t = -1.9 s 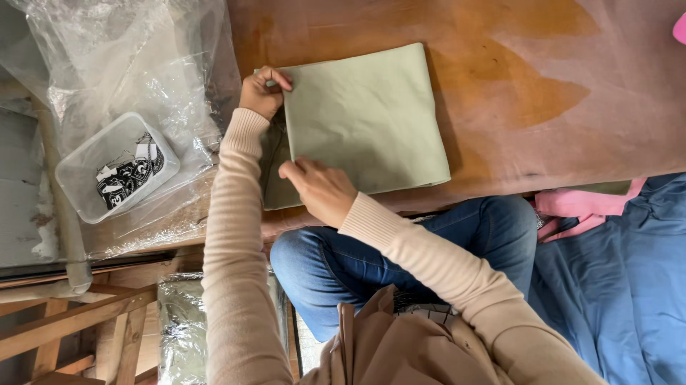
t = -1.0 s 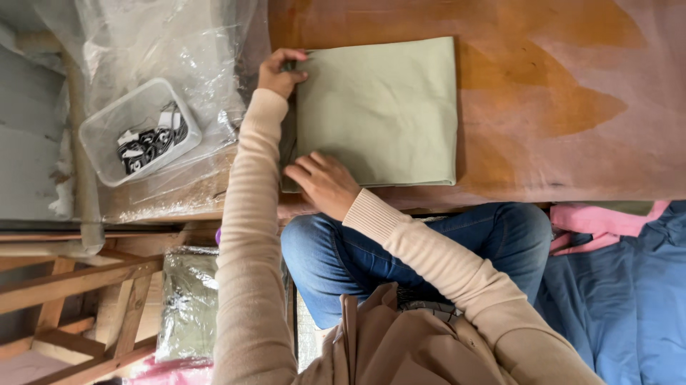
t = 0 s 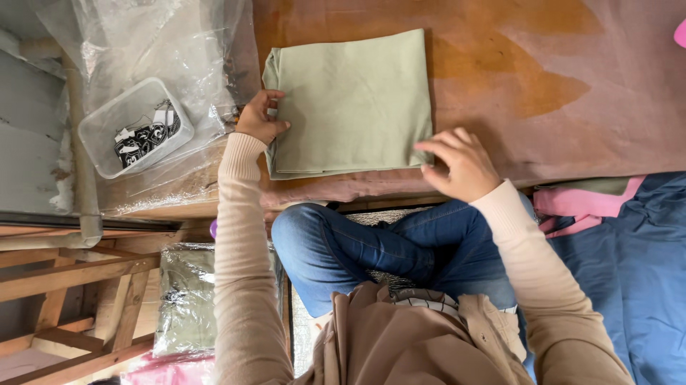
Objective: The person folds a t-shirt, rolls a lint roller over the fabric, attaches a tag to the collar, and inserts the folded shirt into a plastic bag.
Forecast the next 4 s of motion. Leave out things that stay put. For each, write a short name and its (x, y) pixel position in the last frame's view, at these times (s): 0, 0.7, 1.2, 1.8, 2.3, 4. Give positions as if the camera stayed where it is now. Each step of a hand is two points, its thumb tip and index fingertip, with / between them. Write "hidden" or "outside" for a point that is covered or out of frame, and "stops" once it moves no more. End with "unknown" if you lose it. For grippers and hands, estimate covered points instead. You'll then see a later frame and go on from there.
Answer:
left hand: (286, 126)/(282, 95) (297, 119)/(285, 88) (304, 86)/(296, 59) (332, 121)/(315, 85) (370, 96)/(362, 64) unknown
right hand: (424, 167)/(419, 149) (380, 149)/(388, 99) (412, 37)/(417, 14) (391, 137)/(401, 92) (403, 158)/(403, 129) unknown

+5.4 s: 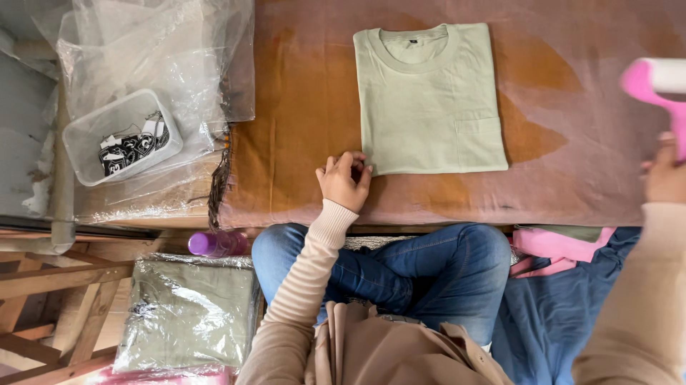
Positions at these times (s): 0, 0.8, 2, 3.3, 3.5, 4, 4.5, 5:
pink lint roller: (667, 98) (396, 23) (553, 187) (621, 110) stops
left hand: (368, 169)/(364, 162) (366, 158)/(345, 133) (468, 121)/(457, 83) (271, 164)/(261, 144) (138, 138)/(142, 128) (174, 130)/(158, 129) (168, 124)/(147, 128) (96, 117)/(85, 109)
right hand: (669, 129)/(645, 168) (417, 47)/(421, 18) (559, 221)/(578, 196) (509, 137)/(531, 104) (459, 148)/(468, 117) (453, 149)/(460, 122) stops

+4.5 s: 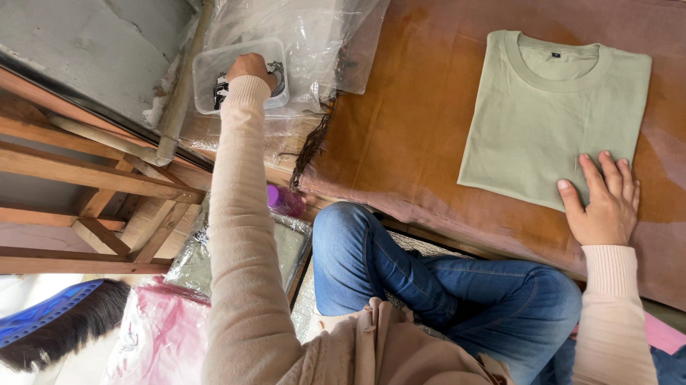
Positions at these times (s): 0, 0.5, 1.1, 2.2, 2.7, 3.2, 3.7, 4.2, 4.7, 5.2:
black hang tag with G logo: hidden hidden hidden hidden (214, 44) (385, 69) (610, 102) (539, 108) (533, 115) (533, 115)
black-and-white tag string: hidden hidden hidden hidden hidden hidden (604, 153) (555, 141) (635, 122) (632, 111)
left hand: (278, 78)/(259, 76) (225, 54)/(219, 45) (204, 45)/(206, 38) (265, 92)/(245, 86) (209, 44)/(210, 41) unknown
right hand: (563, 186)/(582, 159) (565, 185)/(584, 159) (565, 185)/(585, 158) (564, 184)/(583, 159) (566, 184)/(585, 158) (589, 183)/(626, 153) (609, 160)/(611, 139) (547, 151)/(553, 137) (671, 94)/(672, 93) (673, 112)/outside

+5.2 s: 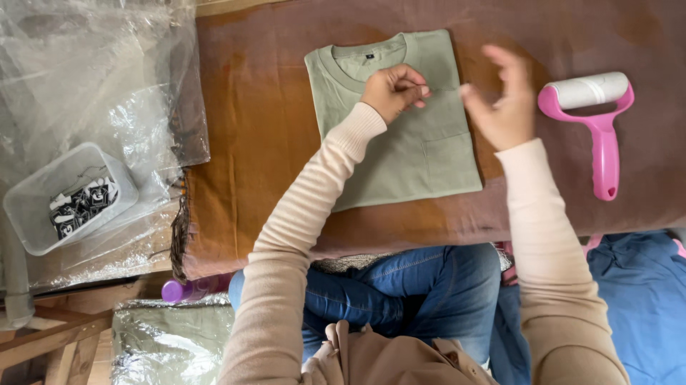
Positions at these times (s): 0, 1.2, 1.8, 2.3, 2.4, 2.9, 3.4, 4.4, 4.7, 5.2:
black-and-white tag string: (442, 91) (384, 55) (381, 56) (377, 58) (377, 57) (373, 55) (370, 58) (370, 57) (371, 55) (417, 79)
left hand: (426, 89)/(422, 87) (365, 64)/(366, 62) (364, 63)/(365, 62) (365, 64)/(363, 61) (365, 63)/(362, 60) stops
right hand: (465, 87)/(485, 52) (388, 58)/(392, 56) (385, 57)/(385, 56) (380, 60)/(382, 58) (382, 59)/(381, 58) (379, 56)/(382, 57) (376, 58)/(378, 58) (374, 57)/(373, 55) (375, 63)/(373, 49) outside

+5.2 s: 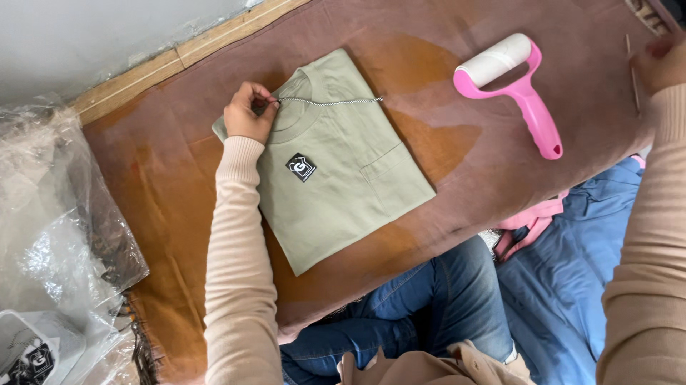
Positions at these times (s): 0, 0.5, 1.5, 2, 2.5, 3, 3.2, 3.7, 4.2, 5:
black-and-white tag string: (330, 103) (329, 99) (314, 96) stops
thin wooden stick: (633, 75) (379, 46) (309, 84) stops
left hand: (275, 103)/(267, 99) (276, 99)/(268, 95) (278, 100)/(268, 95) (279, 99)/(269, 94) (280, 104)/(270, 93) (284, 103)/(281, 100) (283, 102)/(283, 100) (281, 103)/(280, 100) stops
right hand: (629, 48)/(647, 47) (431, 62)/(403, 44) (323, 80)/(313, 81) (322, 82)/(313, 83) (317, 84)/(310, 86) stops

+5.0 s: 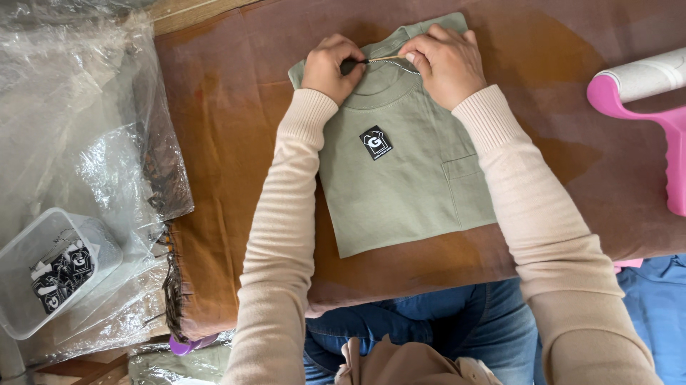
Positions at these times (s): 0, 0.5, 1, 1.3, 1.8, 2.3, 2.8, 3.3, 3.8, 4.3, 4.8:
black hang tag with G logo: (375, 142) (375, 142) (375, 142) (375, 142) (388, 106) (382, 86) (371, 79) (373, 79) (376, 84) (377, 88) hidden
black-and-white tag string: (406, 68) (405, 68) (407, 63) (387, 56) (386, 53) (387, 66) (381, 59) (378, 60) (372, 61) (376, 71) (374, 65)
thin wooden stick: (401, 57) (405, 52) (533, 33) stops
left hand: (362, 66)/(363, 60) (353, 63)/(355, 63) (326, 94)/(324, 96) (358, 139)/(345, 119) (388, 100)/(382, 102) (379, 82)/(372, 72) (369, 78)/(363, 68) (372, 77)/(365, 64) (376, 75)/(370, 69) (370, 74)/(370, 76) (362, 77)/(366, 71)
right hand: (412, 52)/(402, 56) (420, 47)/(415, 47) (447, 85)/(452, 67) (429, 84)/(433, 64) (416, 59)/(418, 60) (401, 72)/(394, 65) (387, 68)/(387, 58) (385, 72)/(388, 51) (381, 75)/(381, 59) (378, 86)/(377, 69) (380, 84)/(380, 78)

